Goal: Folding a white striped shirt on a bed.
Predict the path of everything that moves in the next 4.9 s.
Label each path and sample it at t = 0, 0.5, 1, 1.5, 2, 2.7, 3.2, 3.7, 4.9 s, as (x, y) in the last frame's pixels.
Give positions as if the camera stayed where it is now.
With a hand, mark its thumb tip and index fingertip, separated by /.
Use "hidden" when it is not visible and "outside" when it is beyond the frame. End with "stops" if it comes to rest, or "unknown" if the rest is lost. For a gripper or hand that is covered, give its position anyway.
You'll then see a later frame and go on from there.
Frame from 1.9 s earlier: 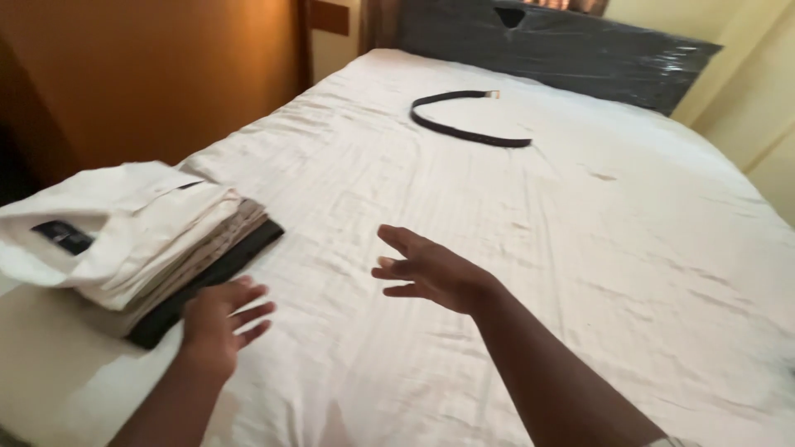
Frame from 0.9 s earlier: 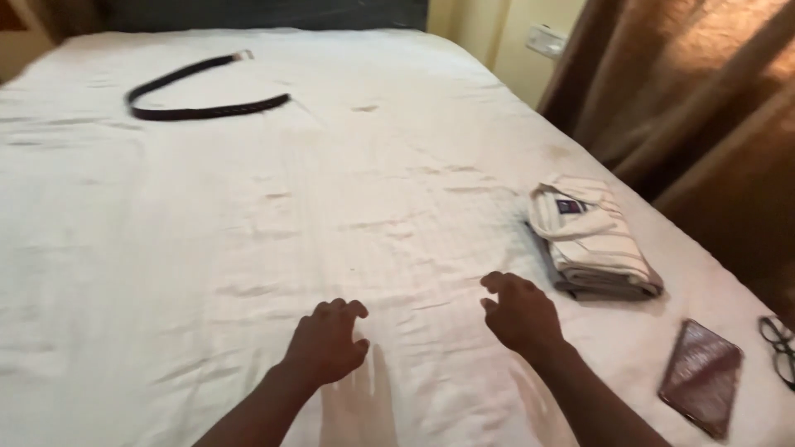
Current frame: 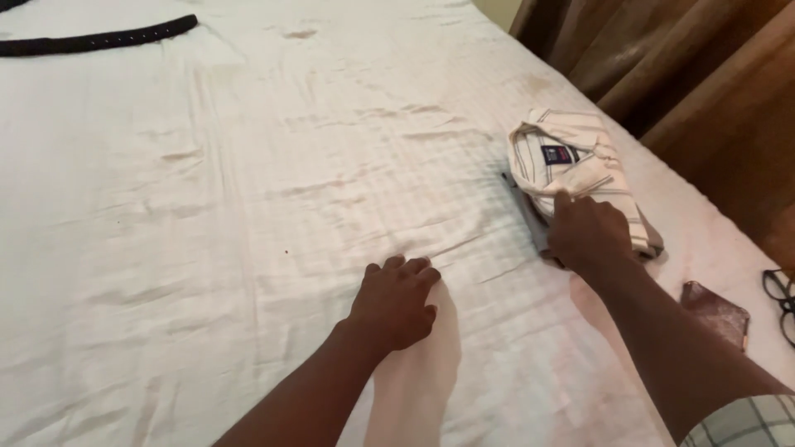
white striped shirt: (578, 178) (593, 240) (542, 368) (500, 361) (497, 333) (491, 337) (487, 346) (482, 336) (491, 346)
left hand: (428, 312)/(429, 280) (411, 355)/(418, 321) (451, 320)/(437, 316) (430, 377)/(431, 365) (439, 366)/(433, 346) (455, 376)/(426, 347) (457, 377)/(430, 329) (453, 365)/(423, 336) (484, 363)/(455, 342)
right hand: (560, 221)/(570, 191) (579, 276)/(581, 265) (479, 354)/(462, 320) (464, 394)/(459, 385) (471, 407)/(455, 369) (457, 445)/(452, 368) (456, 440)/(452, 374) (457, 410)/(448, 379) (447, 420)/(450, 392)

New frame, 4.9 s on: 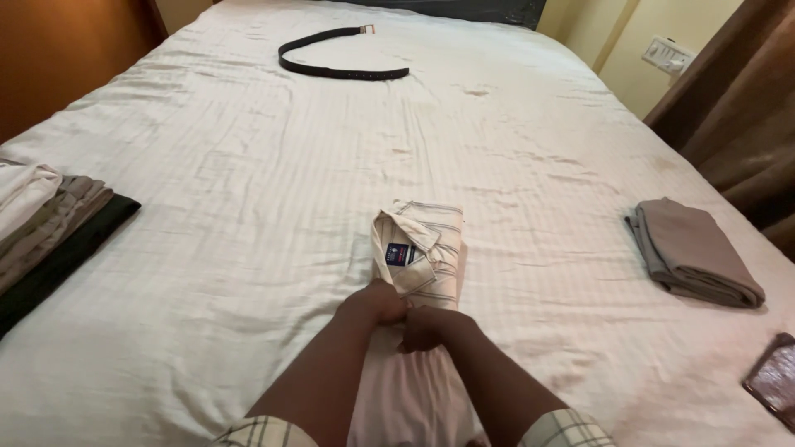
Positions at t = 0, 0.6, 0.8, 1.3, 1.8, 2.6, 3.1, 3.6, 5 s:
white striped shirt: (420, 258) (423, 267) (426, 269) (428, 268) (438, 277) (431, 274) (431, 277) (445, 277) (453, 277)
left hand: (427, 295)/(402, 286) (400, 277)/(374, 271) (405, 281)/(382, 265) (385, 320)/(379, 282) (398, 324)/(391, 270) (381, 276)/(389, 279) (400, 267)/(398, 259) (415, 258)/(416, 255) (411, 281)/(389, 275)
right hand: (402, 353)/(403, 333) (414, 301)/(405, 302) (431, 313)/(419, 304) (442, 331)/(422, 308) (508, 340)/(469, 300) (436, 300)/(430, 260) (422, 264)/(421, 257) (407, 237)/(425, 218) (509, 260)/(480, 254)

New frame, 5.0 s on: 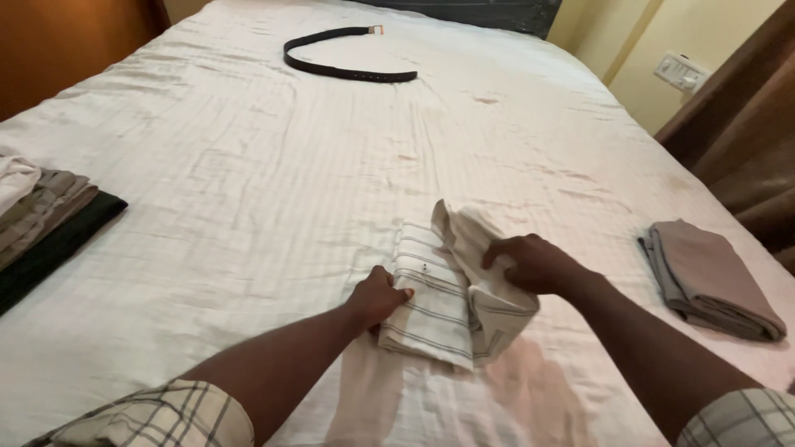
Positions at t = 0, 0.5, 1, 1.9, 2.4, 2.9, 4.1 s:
white striped shirt: (455, 288) (473, 297) (465, 300) (464, 296) (472, 294) (441, 285) (401, 284)
left hand: (411, 291)/(389, 284) (405, 293)/(386, 290) (392, 298)/(371, 297) (392, 276)/(360, 255) (383, 274)/(374, 237) (340, 251)/(336, 246) (267, 263)/(239, 257)
right hand: (512, 274)/(483, 266) (565, 299)/(548, 301) (548, 305)/(550, 301) (513, 271)/(504, 251) (478, 347)/(466, 301) (482, 351)/(462, 303) (492, 391)/(455, 302)

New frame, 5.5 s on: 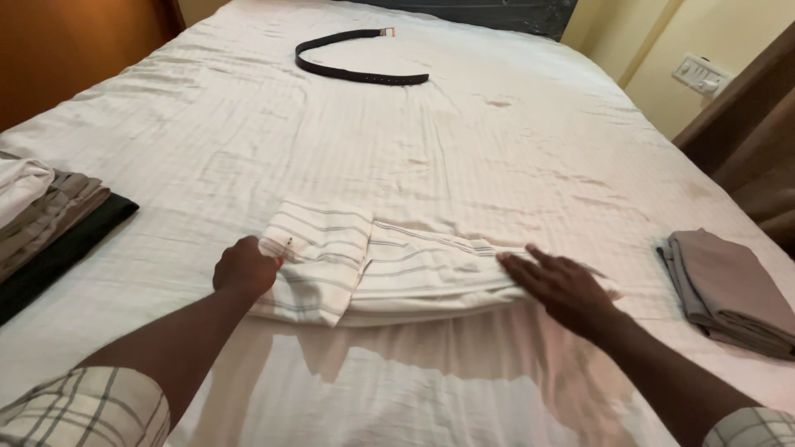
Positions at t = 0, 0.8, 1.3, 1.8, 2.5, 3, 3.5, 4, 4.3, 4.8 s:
white striped shirt: (420, 271) (434, 275) (436, 273) (438, 277) (440, 276) (442, 275) (444, 278) (434, 277) (425, 274) (397, 270)
left hand: (282, 263)/(258, 255) (301, 273)/(281, 261) (289, 251)/(278, 243) (382, 291)/(373, 252) (361, 292)/(378, 264) (358, 283)/(371, 274) (344, 270)/(352, 251) (298, 229)/(304, 224) (266, 214)/(284, 199) (199, 222)/(210, 199)
right hand: (540, 284)/(504, 259) (560, 315)/(511, 283) (549, 337)/(508, 288) (541, 344)/(503, 288) (537, 346)/(501, 290) (535, 349)/(500, 291) (538, 350)/(502, 291) (535, 351)/(507, 291) (539, 350)/(507, 291) (558, 343)/(509, 292)

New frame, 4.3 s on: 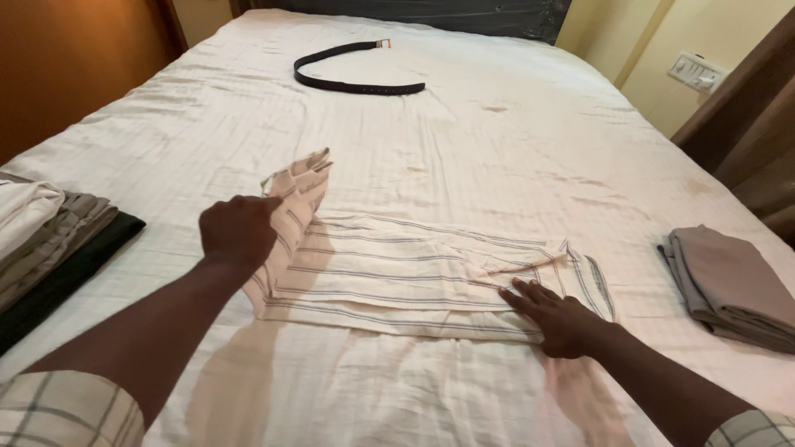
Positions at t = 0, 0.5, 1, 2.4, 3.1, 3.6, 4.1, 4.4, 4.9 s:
white striped shirt: (420, 273) (393, 270) (390, 273) (381, 272) (390, 272) (384, 278) (388, 289) (393, 297) (400, 308)
left hand: (262, 219)/(279, 204) (197, 229)/(207, 206) (224, 290)/(225, 242) (279, 299)/(273, 281) (299, 286)/(310, 254) (306, 270)/(351, 213) (327, 284)/(350, 264) (315, 302)/(331, 289) (277, 308)/(290, 297)
right hand: (535, 345)/(502, 289) (553, 338)/(503, 289) (550, 341)/(503, 292) (518, 319)/(519, 286) (503, 289)/(508, 262) (513, 323)/(531, 314) (529, 361)/(544, 335) (538, 365)/(547, 344) (540, 363)/(539, 364)

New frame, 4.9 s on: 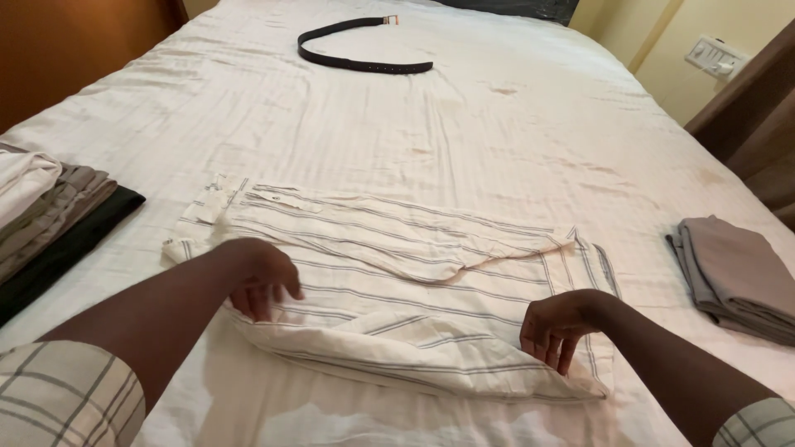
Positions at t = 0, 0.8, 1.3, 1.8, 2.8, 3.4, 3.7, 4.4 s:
white striped shirt: (404, 296) (393, 301) (391, 304) (385, 307) (394, 299) (385, 274) stops
left hand: (280, 292)/(293, 281) (283, 304)/(286, 296) (334, 321)/(338, 300) (338, 291)/(328, 273) (287, 185)/(284, 191) (302, 240)/(302, 207) (295, 287)/(295, 245) (304, 302)/(306, 250)
right hand: (545, 356)/(544, 357) (524, 366)/(520, 366) (495, 380)/(477, 384) (489, 313)/(482, 309) (539, 222)/(537, 219) (518, 242)/(517, 215) (534, 329)/(515, 266) (536, 339)/(525, 300)

